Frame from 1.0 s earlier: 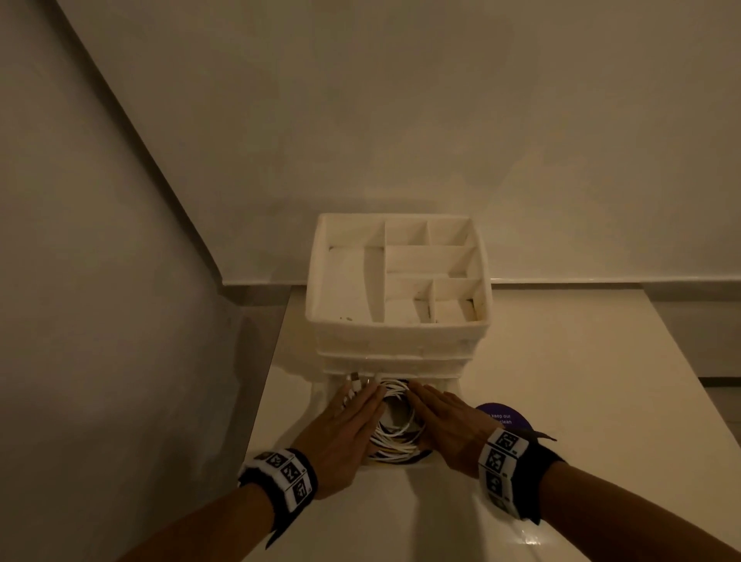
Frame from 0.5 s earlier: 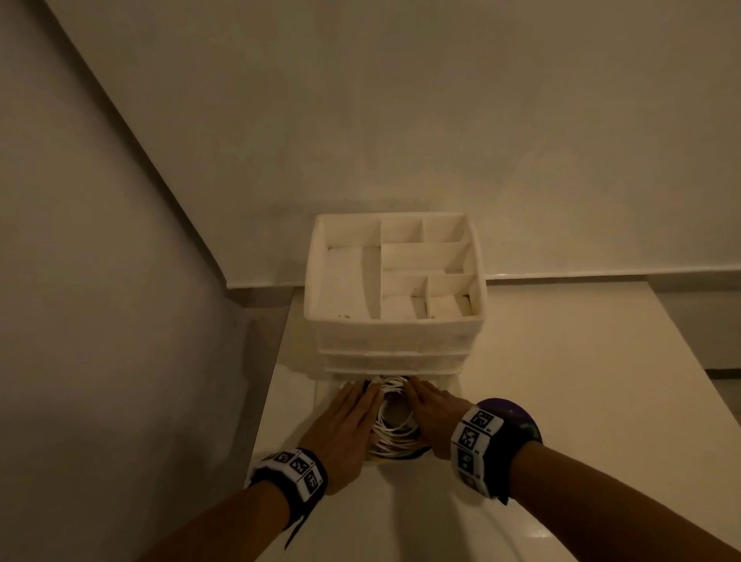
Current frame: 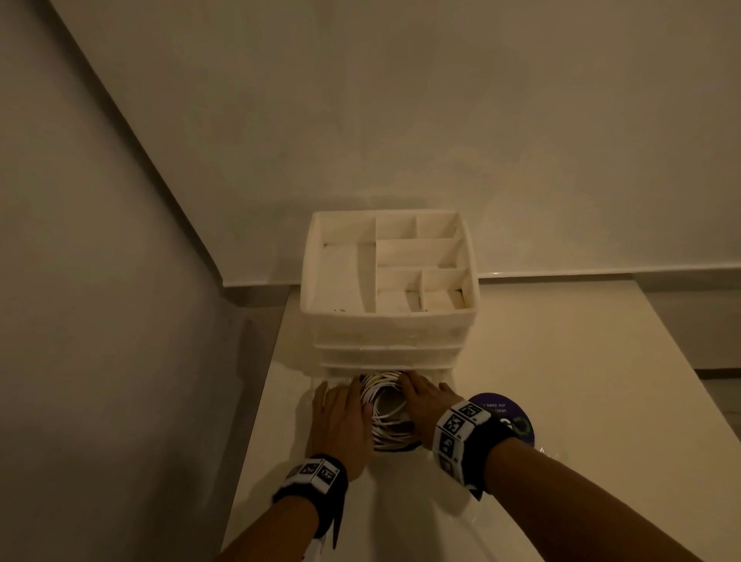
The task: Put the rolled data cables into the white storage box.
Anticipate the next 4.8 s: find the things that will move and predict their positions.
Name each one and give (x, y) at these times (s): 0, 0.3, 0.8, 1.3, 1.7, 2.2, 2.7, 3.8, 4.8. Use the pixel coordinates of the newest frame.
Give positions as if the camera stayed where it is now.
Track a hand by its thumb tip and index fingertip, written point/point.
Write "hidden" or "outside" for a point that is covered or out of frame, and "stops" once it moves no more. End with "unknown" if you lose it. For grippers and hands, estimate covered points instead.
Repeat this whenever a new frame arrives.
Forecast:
bundle of coiled data cables: (389, 411) (390, 411) (392, 412) (384, 413) (386, 411) (391, 408) (390, 410) (388, 404) (385, 374)
clear plastic storage box drawer: (384, 415) (384, 415) (384, 415) (384, 415) (384, 415) (386, 411) (382, 414) (386, 412) (392, 381)
left hand: (365, 401)/(357, 387) (376, 409)/(364, 371) (371, 419)/(379, 379) (365, 422)/(350, 427) (371, 429)/(352, 424) (395, 433)/(357, 392) (385, 454)/(363, 410) (335, 403)/(335, 349) (335, 396)/(337, 350)
right hand: (411, 428)/(401, 368) (416, 434)/(404, 377) (419, 447)/(417, 409) (419, 439)/(409, 396) (433, 400)/(461, 374) (405, 432)/(453, 367) (407, 448)/(454, 374) (452, 405)/(444, 353) (451, 399)/(453, 349)

